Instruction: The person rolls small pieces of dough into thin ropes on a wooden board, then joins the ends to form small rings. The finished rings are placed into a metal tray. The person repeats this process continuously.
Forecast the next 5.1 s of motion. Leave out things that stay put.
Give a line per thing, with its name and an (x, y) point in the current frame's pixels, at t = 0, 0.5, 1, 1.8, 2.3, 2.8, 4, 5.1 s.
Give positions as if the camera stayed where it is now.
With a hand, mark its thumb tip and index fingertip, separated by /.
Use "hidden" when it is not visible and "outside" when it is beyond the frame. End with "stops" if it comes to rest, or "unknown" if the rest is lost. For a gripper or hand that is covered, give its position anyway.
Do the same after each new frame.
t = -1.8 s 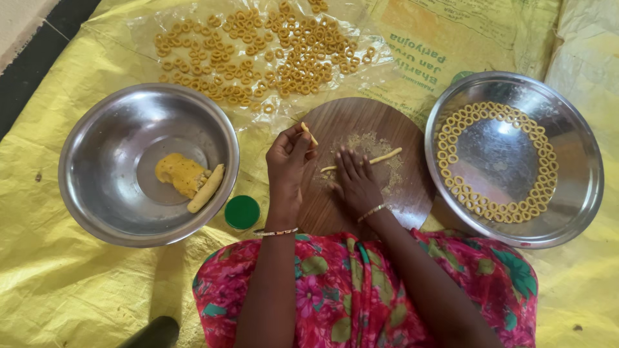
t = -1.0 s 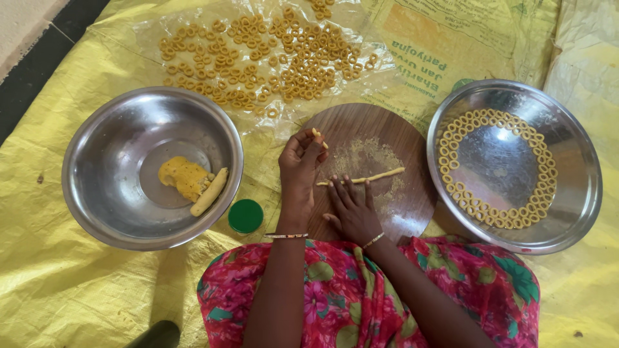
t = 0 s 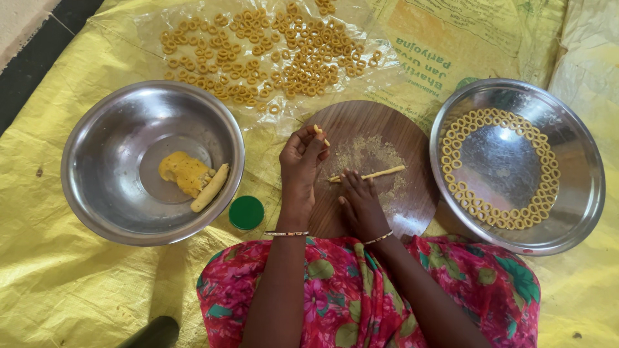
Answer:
yellow dough rope: (367, 176) (367, 175) (359, 177) (366, 174) (370, 175) (370, 172) (369, 180) (373, 164)
small yellow dough piece: (321, 135) (316, 150) hidden hidden hidden hidden hidden hidden
left hand: (322, 136)/(319, 130) (313, 148)/(317, 143) (333, 153)/(340, 159) (344, 153)/(347, 151) (330, 146)/(336, 146) (329, 149)/(346, 157) (328, 150)/(336, 149) (323, 153)/(333, 153)
right hand: (342, 198)/(341, 172) (344, 171)/(345, 166) (367, 159)/(360, 153) (370, 170)/(368, 162) (360, 177)/(356, 170) (354, 167)/(342, 155) (402, 196)/(409, 170) (384, 185)/(395, 156)

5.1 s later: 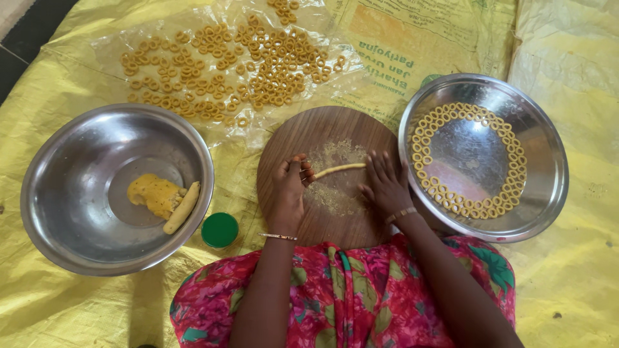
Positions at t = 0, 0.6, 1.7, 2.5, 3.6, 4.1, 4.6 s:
yellow dough rope: (348, 166) (345, 170) (344, 181) (347, 182) (343, 185) (349, 183) (336, 188)
right hand: (361, 186)/(369, 156) (357, 176)/(369, 147) (374, 196)/(383, 169) (379, 181)/(388, 154) (371, 197)/(382, 171) (394, 168)/(396, 163) (353, 187)/(349, 176)

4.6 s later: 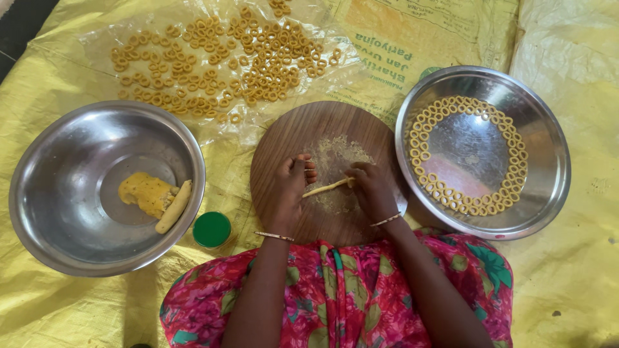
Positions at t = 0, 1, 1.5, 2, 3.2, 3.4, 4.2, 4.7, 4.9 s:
yellow dough rope: (334, 185) (336, 180) hidden hidden hidden hidden hidden hidden (351, 180)
left hand: (300, 156)/(310, 158) (329, 165)/(340, 172) (319, 163)/(337, 165) (278, 149)/(296, 144) (275, 150)/(294, 145) (272, 150)/(292, 145) (270, 154)/(290, 156) (269, 157)/(291, 160) (274, 157)/(297, 161)
right hand: (350, 183)/(347, 172) (355, 179)/(346, 171) (331, 193)/(327, 170) (322, 217)/(326, 192) (319, 142)/(336, 117) (307, 197)/(312, 170) (338, 207)/(341, 178) (313, 207)/(320, 177) (346, 180)/(356, 153)

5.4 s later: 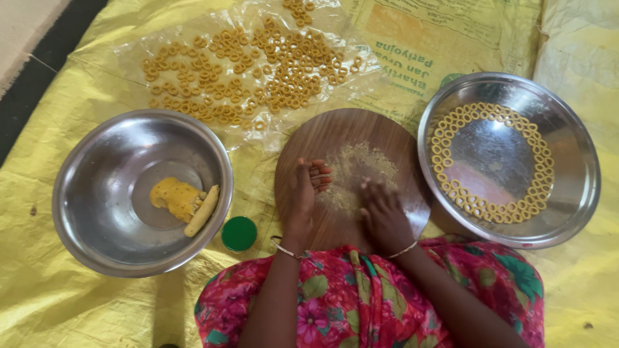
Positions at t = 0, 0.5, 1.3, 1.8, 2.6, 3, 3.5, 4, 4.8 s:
yellow dough rope: hidden hidden hidden hidden (350, 187) (352, 181) (355, 173) (367, 194) (371, 190)
right hand: (363, 208)/(365, 182) (344, 197)/(353, 168) (354, 214)/(362, 180) (332, 160)/(335, 130) (347, 202)/(351, 170) (339, 193)/(354, 157) (345, 182)/(358, 148) (380, 220)/(385, 188) (378, 222)/(387, 184)

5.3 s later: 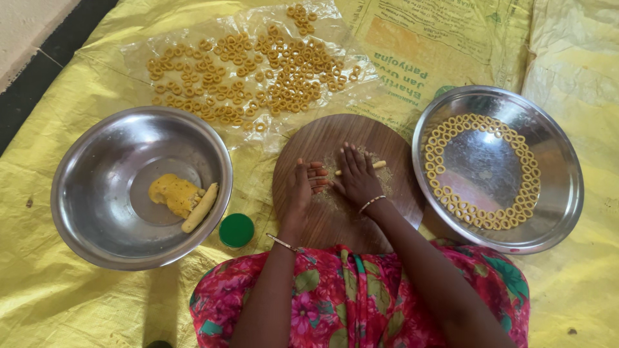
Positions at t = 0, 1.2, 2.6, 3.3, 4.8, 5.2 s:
yellow dough rope: (360, 168) (354, 178) (353, 175) (352, 176) (355, 192) (355, 179)
right hand: (330, 182)/(343, 151) (320, 203)/(328, 175) (317, 195)/(323, 166) (319, 193)/(326, 163) (328, 226)/(336, 193) (326, 198)/(335, 168)

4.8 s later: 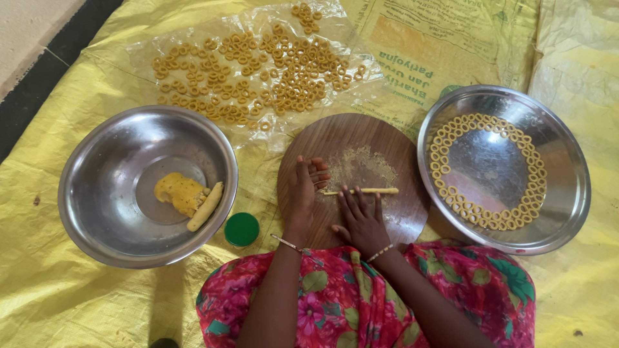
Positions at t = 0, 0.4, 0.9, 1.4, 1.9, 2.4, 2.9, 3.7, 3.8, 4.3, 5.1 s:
yellow dough rope: (361, 191) (361, 178) (363, 177) (364, 186) (365, 192) (365, 184) (363, 188) (358, 193) (358, 195) (351, 192) (351, 201)
left hand: (298, 159)/(321, 163) (298, 159)/(320, 162) (298, 159)/(321, 163) (299, 159)/(321, 163) (299, 159)/(321, 164) (298, 160)/(320, 165) (322, 170)/(324, 168) (338, 189)/(338, 173) (335, 196)/(340, 178) (325, 177)/(327, 169) (320, 167)/(323, 162)
right hand: (333, 226)/(341, 192) (331, 197)/(340, 167) (334, 193)/(343, 163) (338, 212)/(347, 181) (341, 227)/(352, 194) (345, 211)/(350, 182) (373, 206)/(364, 193) (369, 199)/(369, 192) (369, 201)/(369, 194) (366, 190)/(365, 182) (338, 232)/(339, 199)

